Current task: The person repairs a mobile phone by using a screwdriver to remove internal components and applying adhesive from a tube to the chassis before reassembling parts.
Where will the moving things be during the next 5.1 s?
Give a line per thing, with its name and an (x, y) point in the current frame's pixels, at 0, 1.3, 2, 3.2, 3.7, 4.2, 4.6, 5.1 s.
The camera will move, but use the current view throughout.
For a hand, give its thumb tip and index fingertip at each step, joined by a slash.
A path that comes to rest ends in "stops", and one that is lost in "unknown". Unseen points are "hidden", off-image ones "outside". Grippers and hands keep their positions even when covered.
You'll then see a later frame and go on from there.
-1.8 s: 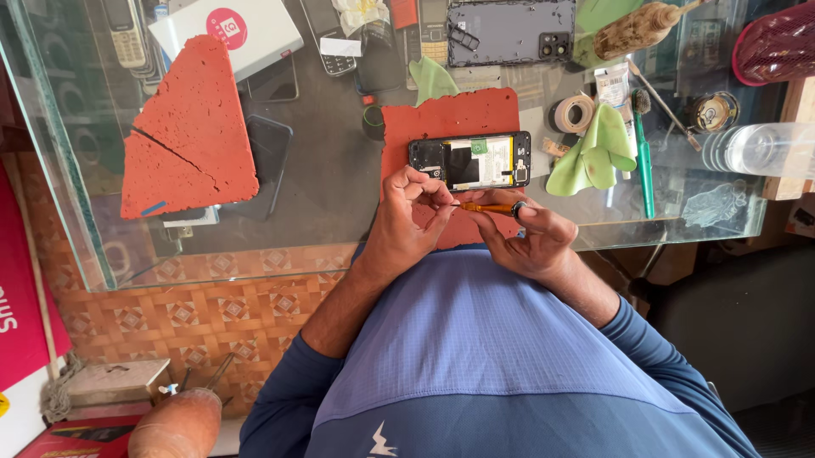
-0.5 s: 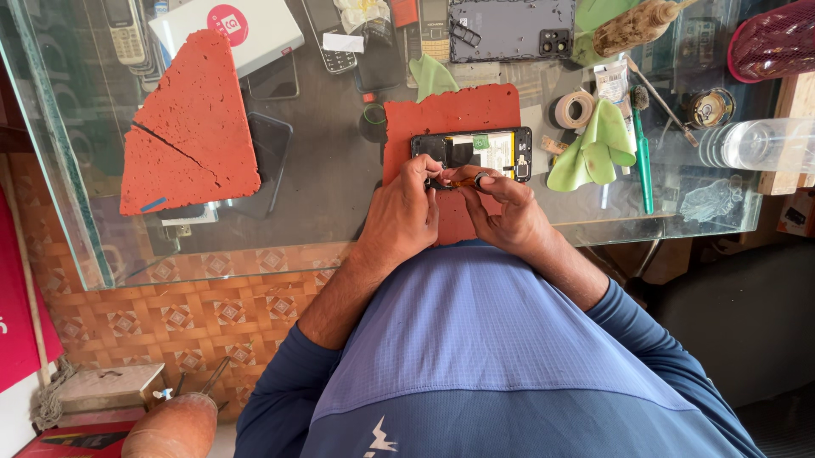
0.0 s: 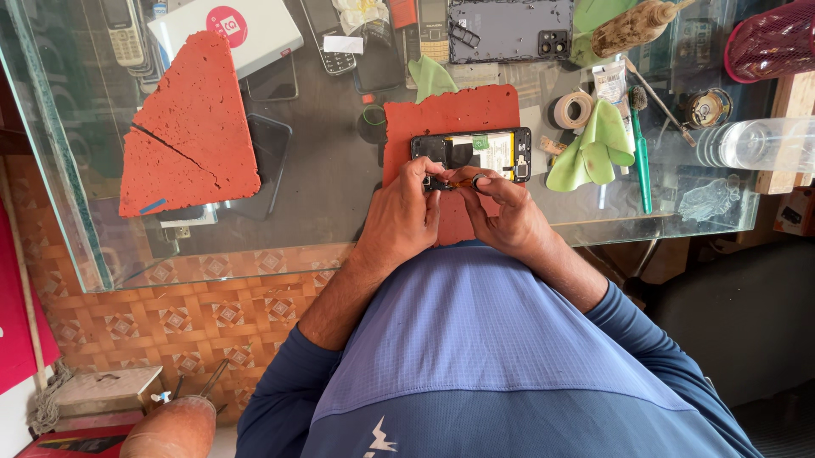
orange precision screwdriver: (463, 182) (456, 183) (462, 183) (446, 144) (443, 147) (441, 149) (422, 149) (425, 149)
left hand: (438, 194)/(428, 163) (443, 192)/(410, 141) (443, 189)/(409, 139) (426, 186)/(398, 139) (425, 186)/(397, 139) (427, 186)/(398, 139) (424, 185)/(398, 140) (429, 192)/(393, 137)
right hand: (461, 191)/(480, 180) (454, 198)/(468, 186) (446, 189)/(479, 175) (441, 156)/(465, 138) (441, 156)/(463, 143) (438, 160)/(455, 144) (425, 161)/(430, 148) (411, 159)/(431, 138)

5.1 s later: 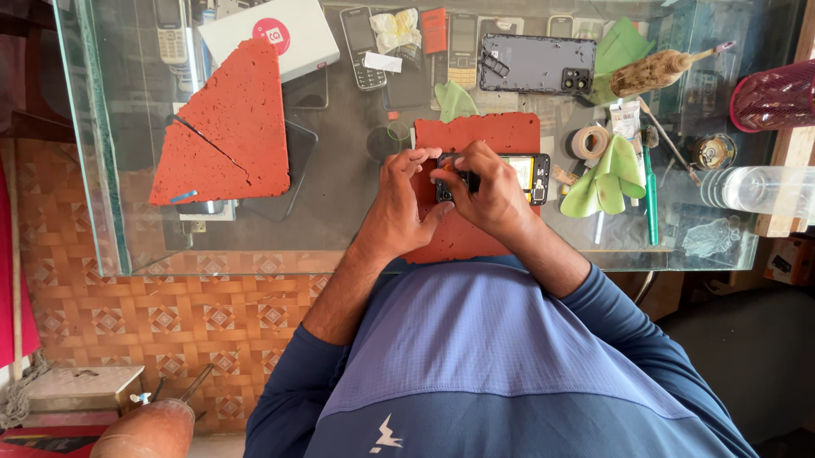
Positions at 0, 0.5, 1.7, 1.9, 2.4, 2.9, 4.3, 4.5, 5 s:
orange precision screwdriver: (452, 164) (456, 165) (467, 169) (466, 169) (460, 182) (449, 188) (453, 180) stops
right hand: (437, 172)/(461, 154) (446, 171)/(468, 155) (461, 183)/(487, 160) (461, 184)/(485, 165) (447, 190)/(473, 177) (448, 191)/(458, 182) (453, 190)/(451, 186) (450, 195)/(454, 184) (439, 189)/(456, 177)

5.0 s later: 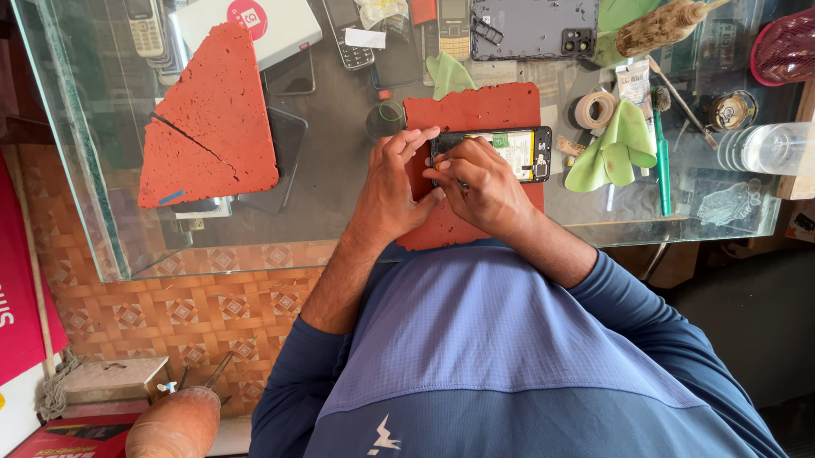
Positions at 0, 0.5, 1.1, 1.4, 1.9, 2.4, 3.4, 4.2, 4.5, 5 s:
orange precision screwdriver: (441, 163) (459, 156) (458, 171) (447, 182) (443, 182) (434, 182) (436, 185) (469, 177) (467, 180) (456, 193)
right hand: (429, 172)/(444, 160) (452, 172)/(475, 148) (452, 185)/(472, 166) (440, 202)/(466, 188) (422, 191)/(450, 178) (435, 198)/(434, 186) (433, 206)/(447, 189) (466, 189)/(489, 171) (463, 194)/(484, 176) (437, 198)/(462, 187)

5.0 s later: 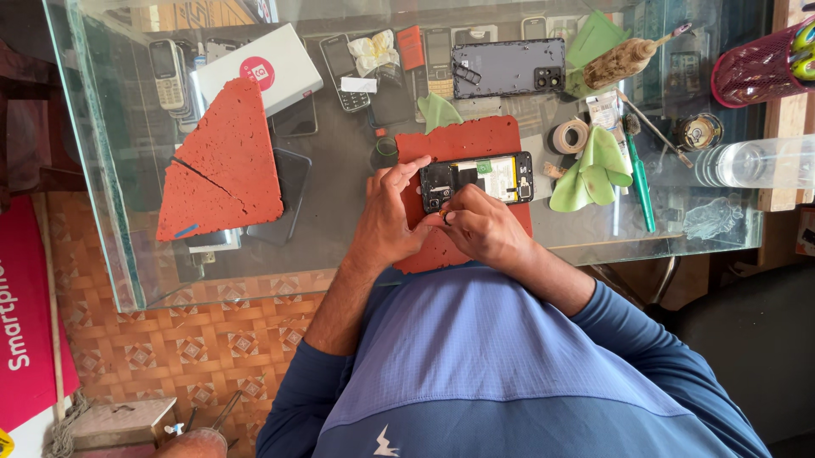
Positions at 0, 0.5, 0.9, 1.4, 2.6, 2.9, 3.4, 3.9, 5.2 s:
orange precision screwdriver: (447, 214) (444, 212) (443, 213) (449, 211) (577, 145) (584, 147) (592, 152) (594, 151) (626, 157)
left hand: (446, 217)/(412, 162) (440, 215)/(411, 162) (442, 212)/(413, 162) (443, 216)/(413, 160) (446, 219)/(422, 157) (429, 215)/(412, 156) (466, 149)/(459, 148) (440, 145)/(441, 141) (518, 68)/(509, 74)
right hand: (430, 220)/(450, 208) (436, 215)/(453, 212) (436, 231)/(454, 214) (429, 219)/(460, 214) (550, 153)/(607, 142) (560, 155)/(619, 143) (567, 159)/(628, 148) (568, 158)/(630, 147) (597, 162)/(664, 155)

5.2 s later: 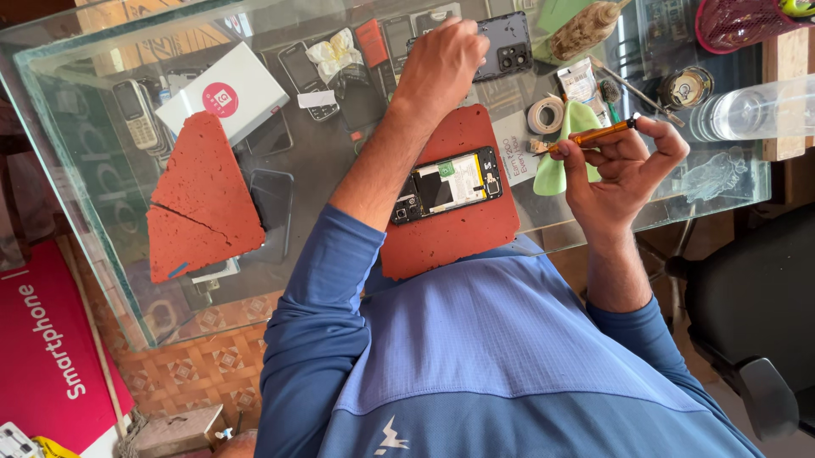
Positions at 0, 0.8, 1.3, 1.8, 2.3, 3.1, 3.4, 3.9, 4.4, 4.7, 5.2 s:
orange precision screwdriver: (595, 135) (537, 146) (522, 164) (502, 202) (493, 174) (495, 143) (495, 143) (495, 143) (486, 145) (481, 146) (490, 140)
left hand: (477, 52)/(469, 60) (454, 89)/(443, 88) (442, 192)/(412, 163) (456, 201)/(425, 164) (468, 175)/(452, 146) (458, 162)/(465, 112) (458, 162)/(465, 112) (444, 149)/(448, 116) (477, 215)/(457, 162) (477, 207)/(468, 169) (480, 202)/(473, 158)
right hand: (566, 143)/(633, 128) (527, 160)/(568, 138) (510, 176)/(558, 157) (486, 210)/(536, 205) (486, 176)/(503, 177) (492, 152)/(511, 141) (493, 152)/(512, 141) (494, 153)/(512, 140) (482, 154)/(507, 143) (471, 155)/(498, 137) (471, 147)/(505, 135)

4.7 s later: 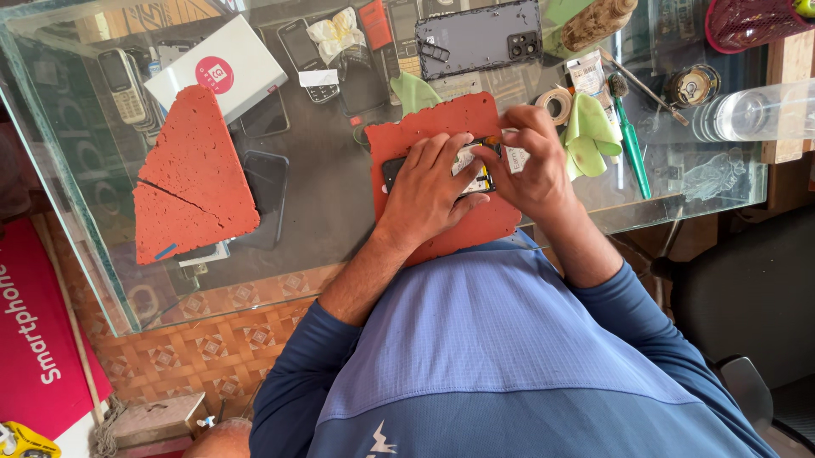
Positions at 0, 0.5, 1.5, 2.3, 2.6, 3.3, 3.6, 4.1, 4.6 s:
orange precision screwdriver: (495, 137) (505, 131) (499, 131) (527, 126) (518, 127) (514, 128) (515, 127) (528, 125) (537, 138)
left hand: (486, 200)/(478, 160) (489, 195)/(484, 149) (491, 192)/(488, 145) (491, 191)/(489, 144) (491, 191)/(488, 144) (492, 192)/(488, 147) (492, 191)/(490, 143) (491, 191)/(488, 142) (491, 190)/(490, 149)
right hand: (483, 146)/(514, 128) (484, 137)/(521, 126) (494, 142)/(521, 129) (516, 139)/(552, 125) (505, 135)/(539, 122) (500, 138)/(535, 122) (505, 136)/(538, 122) (510, 132)/(553, 116) (521, 154)/(563, 136)

